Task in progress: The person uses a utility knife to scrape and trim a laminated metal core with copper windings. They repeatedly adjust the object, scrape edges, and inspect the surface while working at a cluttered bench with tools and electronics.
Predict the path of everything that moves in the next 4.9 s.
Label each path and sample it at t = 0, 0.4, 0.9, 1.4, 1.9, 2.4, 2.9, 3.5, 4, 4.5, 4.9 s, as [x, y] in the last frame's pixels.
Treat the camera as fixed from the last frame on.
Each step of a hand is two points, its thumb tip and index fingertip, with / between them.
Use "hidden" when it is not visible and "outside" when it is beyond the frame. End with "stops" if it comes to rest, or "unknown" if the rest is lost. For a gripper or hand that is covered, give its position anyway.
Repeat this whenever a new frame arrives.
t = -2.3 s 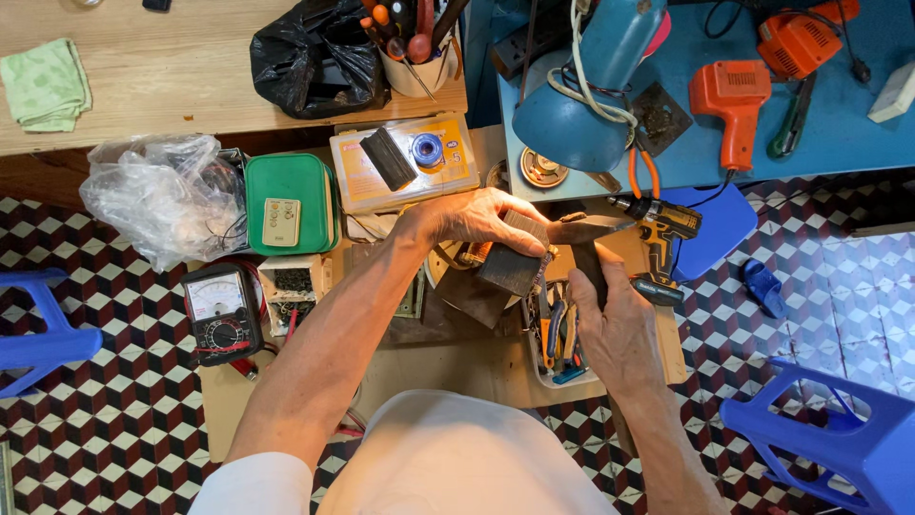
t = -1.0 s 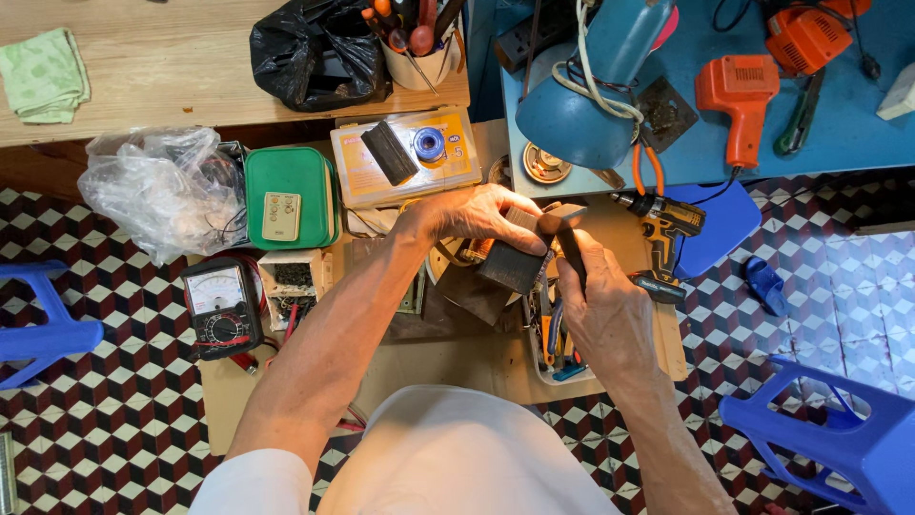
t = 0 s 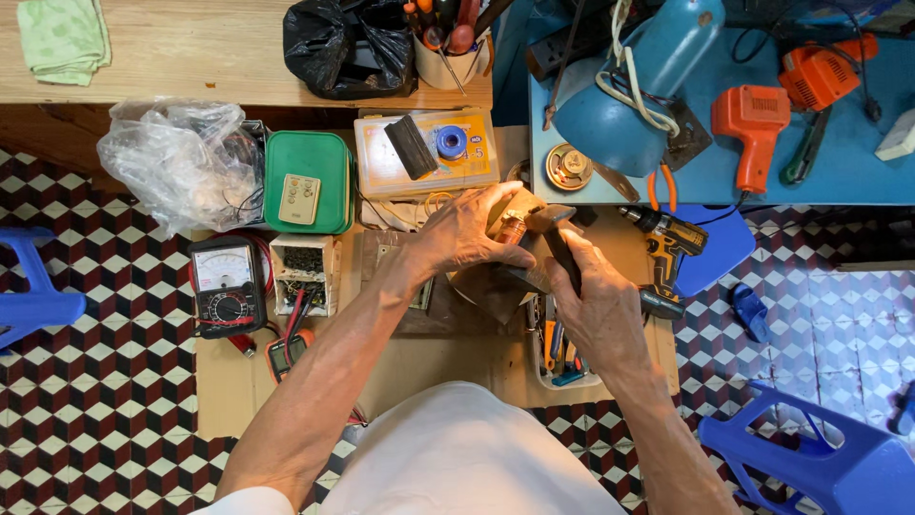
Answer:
laminated transformer core with copper windings: [512, 236] [537, 246] [554, 255] [569, 241] [569, 231] [552, 233] [559, 235] [576, 249] [581, 257] [562, 276] [550, 283]
hammer with wooden handle: [563, 257] [606, 347] [579, 332] [570, 243] [549, 255] [566, 252] [555, 248] [568, 340] [580, 344] stops
thin dark metal blade strip: hidden hidden hidden hidden hidden hidden hidden hidden hidden [643, 204] [646, 269]
left hand: [529, 268]/[517, 185] [534, 263]/[522, 194] [568, 290]/[528, 226] [573, 274]/[547, 225] [575, 269]/[552, 219] [565, 270]/[540, 223] [570, 271]/[548, 223] [578, 284]/[556, 238] [588, 287]/[564, 245] [577, 301]/[551, 257] [553, 294]/[531, 250]
right hand: [552, 261]/[563, 229] [603, 362]/[609, 338] [590, 346]/[587, 323] [608, 241]/[584, 222] [591, 243]/[564, 228] [609, 235]/[578, 231] [597, 236]/[567, 224] [600, 348]/[590, 320] [618, 199]/[635, 182] [635, 195]/[632, 196] [671, 290]/[661, 294]

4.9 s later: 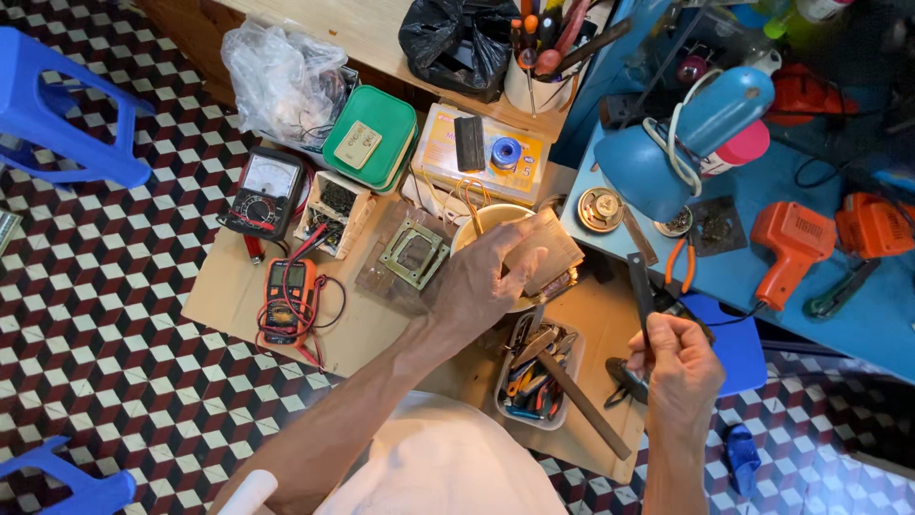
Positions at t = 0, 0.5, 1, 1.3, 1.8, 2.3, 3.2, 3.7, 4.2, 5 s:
laminated transformer core with copper windings: [543, 253] [542, 238] [549, 252] [552, 256] [555, 259] [555, 260] [548, 263] [557, 262] [564, 260] [557, 247]
thin dark metal blade strip: [642, 293] [581, 324] [634, 270] [620, 249] [616, 243] [609, 244] [604, 250] [622, 248] [620, 250] [610, 250]
left hand: [541, 260]/[538, 219] [535, 288]/[542, 302] [577, 226]/[594, 219] [578, 233]/[594, 224] [579, 243]/[594, 233] [569, 240]/[590, 233] [561, 258]/[602, 236] [572, 261]/[606, 242] [574, 261]/[604, 230] [563, 256]/[558, 205]
right hand: [658, 319]/[649, 323] [596, 354]/[609, 328] [645, 281]/[674, 266] [617, 263]/[646, 248] [609, 252]/[637, 237] [603, 257]/[633, 243] [597, 260]/[625, 245] [614, 260]/[640, 247] [609, 262]/[638, 250] [604, 262]/[631, 250]

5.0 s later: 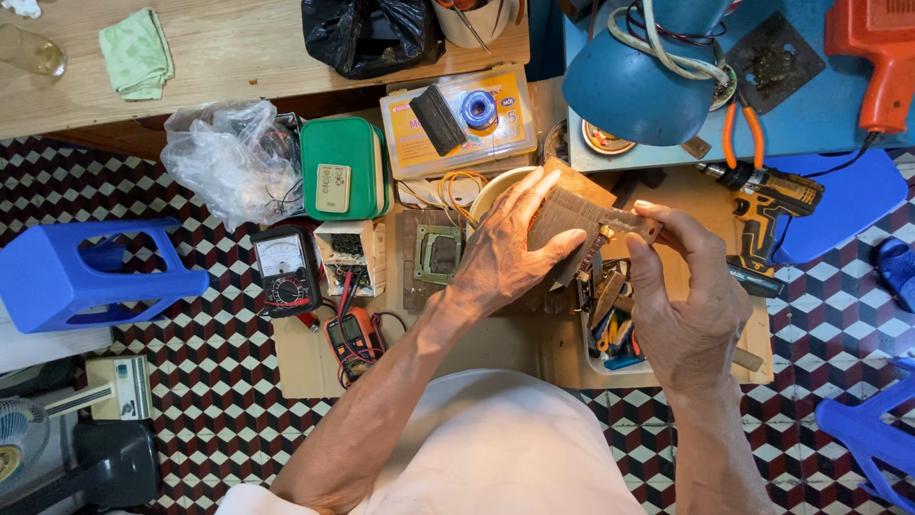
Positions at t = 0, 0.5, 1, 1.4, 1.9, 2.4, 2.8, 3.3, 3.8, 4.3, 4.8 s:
thin dark metal blade strip: [631, 223] [625, 226] [625, 226] [623, 225] [615, 229] [623, 222] [614, 232] [624, 228] [626, 228] [626, 228] [613, 241]
right hand: [629, 241]/[658, 214] [622, 253]/[649, 223] [624, 252]/[651, 222] [623, 252]/[649, 222] [618, 259]/[640, 230] [625, 241]/[647, 210] [614, 256]/[632, 228] [625, 247]/[651, 219] [630, 250]/[657, 221] [627, 254]/[653, 225] [609, 266]/[630, 245]

